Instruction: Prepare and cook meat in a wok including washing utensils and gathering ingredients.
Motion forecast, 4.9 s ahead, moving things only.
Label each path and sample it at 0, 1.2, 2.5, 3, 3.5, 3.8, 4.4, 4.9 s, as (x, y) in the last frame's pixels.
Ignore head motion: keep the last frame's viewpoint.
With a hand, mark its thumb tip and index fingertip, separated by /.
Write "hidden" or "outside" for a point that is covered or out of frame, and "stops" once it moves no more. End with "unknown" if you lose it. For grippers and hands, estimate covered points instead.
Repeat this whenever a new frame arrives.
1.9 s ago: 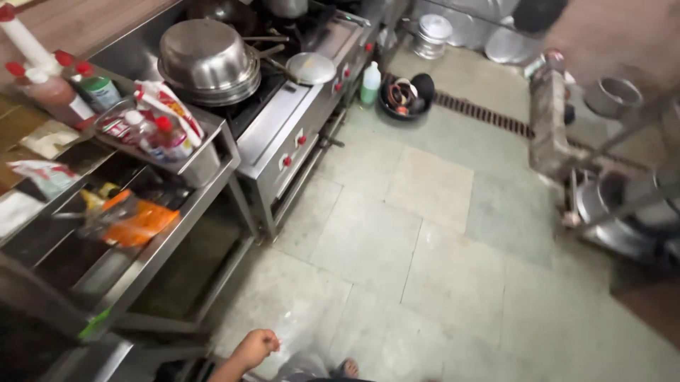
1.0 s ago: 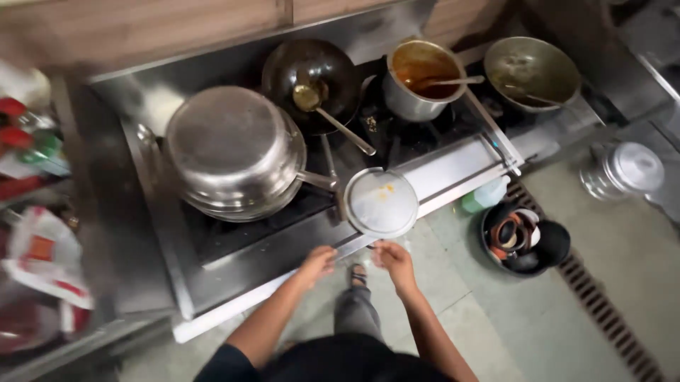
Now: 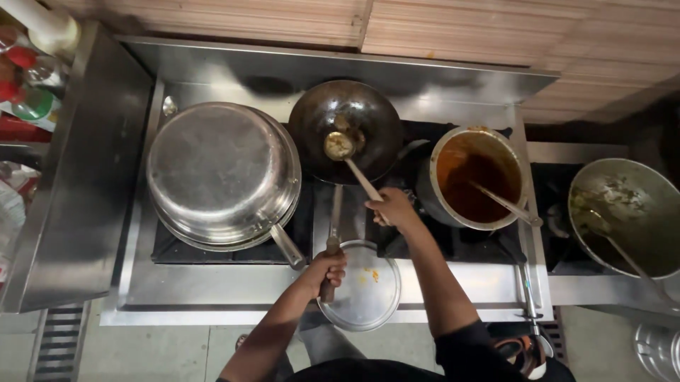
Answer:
dark wok with long handle: (345, 133) (340, 140) (214, 192) outside outside outside outside outside
long steel ladle: (356, 172) (407, 179) (406, 286) (383, 322) (62, 276) outside outside outside
dark leftover food piece: (357, 138) (354, 141) (377, 245) (360, 302) (360, 302) hidden hidden hidden
left hand: (341, 256)/(341, 259) (341, 331)/(330, 323) (254, 368)/(249, 357) outside outside outside outside outside
right hand: (372, 203)/(379, 204) (422, 256)/(426, 255) outside outside outside outside outside outside

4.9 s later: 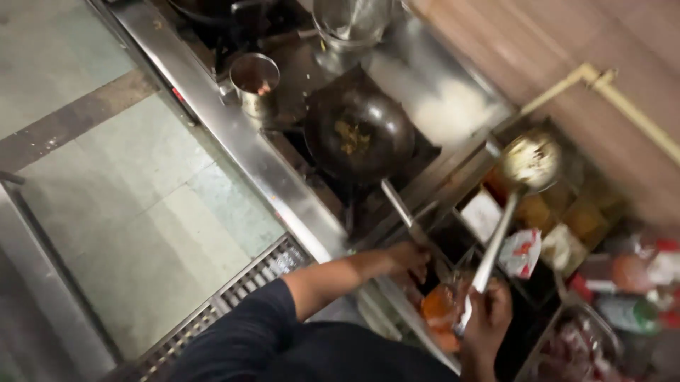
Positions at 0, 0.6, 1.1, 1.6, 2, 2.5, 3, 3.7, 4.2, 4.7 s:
dark wok with long handle: (359, 136) (359, 121) stops
long steel ladle: (510, 207) (304, 76) outside outside outside outside outside outside outside outside
left hand: (429, 259)/(424, 269) (190, 232)/(201, 231) outside/(6, 184) outside outside outside outside outside outside outside
right hand: (473, 287)/(475, 289) (331, 150)/(328, 147) (79, 39)/(78, 47) outside outside outside outside outside outside outside

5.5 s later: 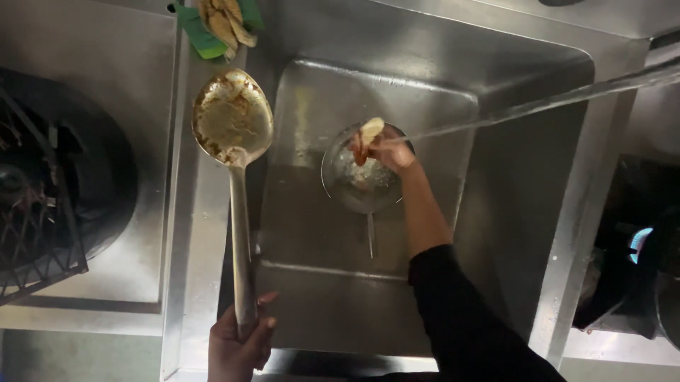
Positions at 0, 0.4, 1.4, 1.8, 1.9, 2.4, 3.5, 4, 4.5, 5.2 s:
long steel ladle: (238, 186) (237, 193) hidden hidden hidden hidden (227, 187) (229, 179) (218, 193) (261, 199)
small steel pan with handle: (365, 170) (365, 170) (365, 170) (365, 170) (365, 170) (365, 170) (365, 170) (340, 131) (320, 122) (320, 122)
handful of prawns: (368, 140) (358, 176) (425, 282) outside outside outside hidden hidden hidden hidden
right hand: (368, 144)/(361, 133) (350, 187)/(360, 175) (425, 310)/(430, 299) outside outside outside (365, 229)/(370, 230) (317, 190)/(320, 201) (363, 185)/(364, 179) (387, 102)/(383, 112)

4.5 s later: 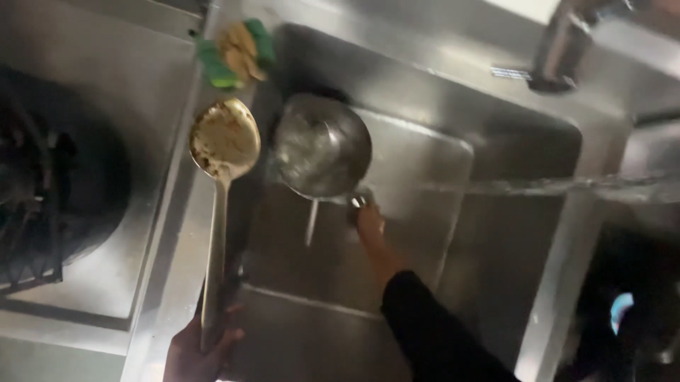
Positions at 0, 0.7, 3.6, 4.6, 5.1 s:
long steel ladle: (221, 202) (263, 213) hidden outside outside
left hand: (240, 330)/(235, 306) (270, 339)/(272, 318) unknown
right hand: (359, 210)/(361, 204) (391, 137)/(387, 145) outside outside outside

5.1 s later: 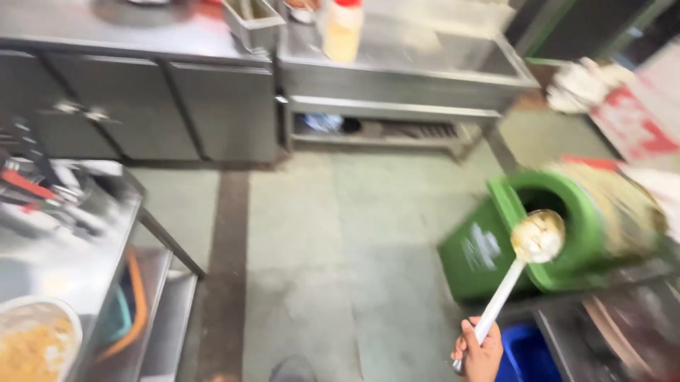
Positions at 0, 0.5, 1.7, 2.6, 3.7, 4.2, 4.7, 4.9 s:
long steel ladle: (512, 276) (330, 111) outside (263, 4) outside outside hidden hidden
right hand: (465, 323)/(473, 321) (324, 144)/(324, 144) (246, 2)/(244, 8) (284, 11)/(279, 16) (92, 152)/(70, 170) outside outside unknown

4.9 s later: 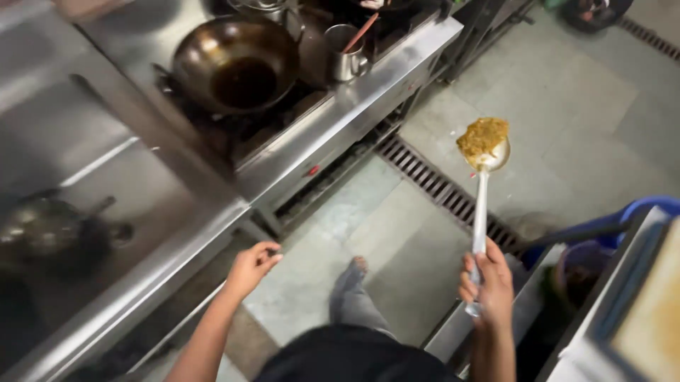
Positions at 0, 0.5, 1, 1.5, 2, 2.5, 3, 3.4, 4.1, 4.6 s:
long steel ladle: (482, 196) outside outside outside (390, 2) outside outside outside outside (397, 2)
left hand: (278, 268)/(272, 262) (320, 209)/(319, 207) (340, 191)/(338, 190) (403, 183)/(399, 188) (397, 180)/(396, 185) (400, 181)/(397, 186) stops
right hand: (482, 260)/(475, 241) (444, 17)/(442, 9) (418, 0)/(415, 3) outside (418, 4)/(410, 6) (418, 6)/(410, 5) outside outside/(428, 2) outside/(429, 2) (431, 6)/(427, 9)

